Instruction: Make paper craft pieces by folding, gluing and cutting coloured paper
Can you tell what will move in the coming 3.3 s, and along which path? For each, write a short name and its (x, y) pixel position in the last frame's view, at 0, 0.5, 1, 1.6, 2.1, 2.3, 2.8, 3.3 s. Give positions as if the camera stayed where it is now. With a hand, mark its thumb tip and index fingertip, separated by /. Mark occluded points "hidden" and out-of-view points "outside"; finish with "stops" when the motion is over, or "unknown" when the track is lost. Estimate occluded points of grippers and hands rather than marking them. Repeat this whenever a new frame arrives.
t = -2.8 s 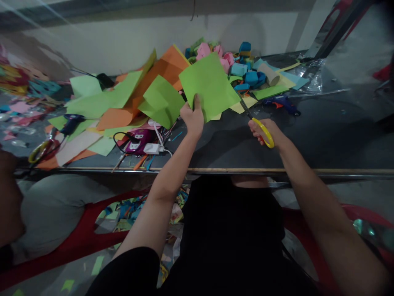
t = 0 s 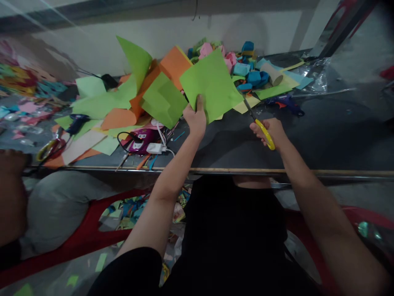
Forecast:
green paper sheet: (211, 86) (209, 85) (209, 85) (229, 105) (233, 117) (235, 113) (238, 123) (241, 120)
green paper sheet: (164, 100) (164, 100) (164, 100) (164, 100) (165, 98) (169, 105) (226, 108) (248, 101)
scissors with yellow and red handles: (257, 122) (275, 117) (288, 113) (335, 129) stops
left hand: (197, 91)/(202, 102) (198, 90)/(202, 101) (196, 92)/(201, 101) (223, 106)/(221, 111) (189, 94)/(166, 86) (174, 93)/(155, 96) (219, 107)/(219, 102) (239, 105)/(234, 98)

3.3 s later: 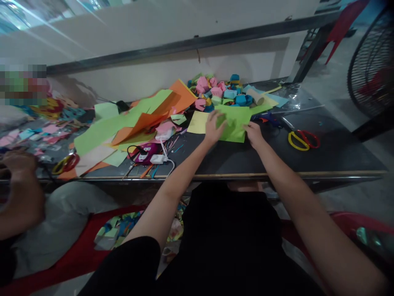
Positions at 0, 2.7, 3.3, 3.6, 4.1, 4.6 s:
green paper sheet: (233, 133) (223, 132) (226, 135) stops
green paper sheet: (233, 118) (187, 141) stops
left hand: (229, 121)/(225, 116) (215, 122)/(209, 131) (223, 134)/(219, 139) (226, 132)/(223, 137) (229, 131)/(216, 137) (229, 131)/(217, 138)
right hand: (240, 123)/(240, 124) (230, 137)/(221, 137) (233, 128)/(234, 131) (234, 128)/(236, 124) (225, 124)/(228, 126) (229, 122)/(231, 126)

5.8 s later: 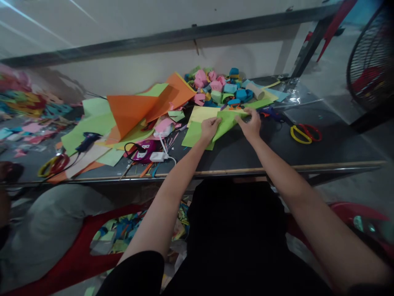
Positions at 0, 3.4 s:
right hand: (233, 116)/(239, 114) (231, 117)/(230, 121)

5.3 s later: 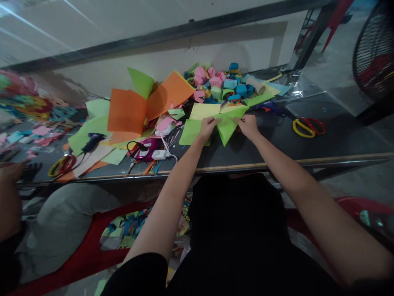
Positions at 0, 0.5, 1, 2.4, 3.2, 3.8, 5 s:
green paper sheet: (227, 124) (226, 130) (220, 116) stops
left hand: (222, 115)/(214, 125) (227, 129)/(220, 132) (221, 116)/(215, 122) stops

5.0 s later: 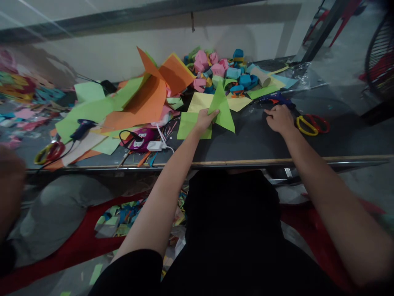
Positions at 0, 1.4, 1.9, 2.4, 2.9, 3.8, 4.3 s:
right hand: (267, 114)/(264, 111) (263, 113)/(262, 111) (265, 113)/(262, 111) (267, 113)/(263, 109) (263, 111)/(263, 111) (265, 106)/(265, 109) (262, 109)/(263, 111)

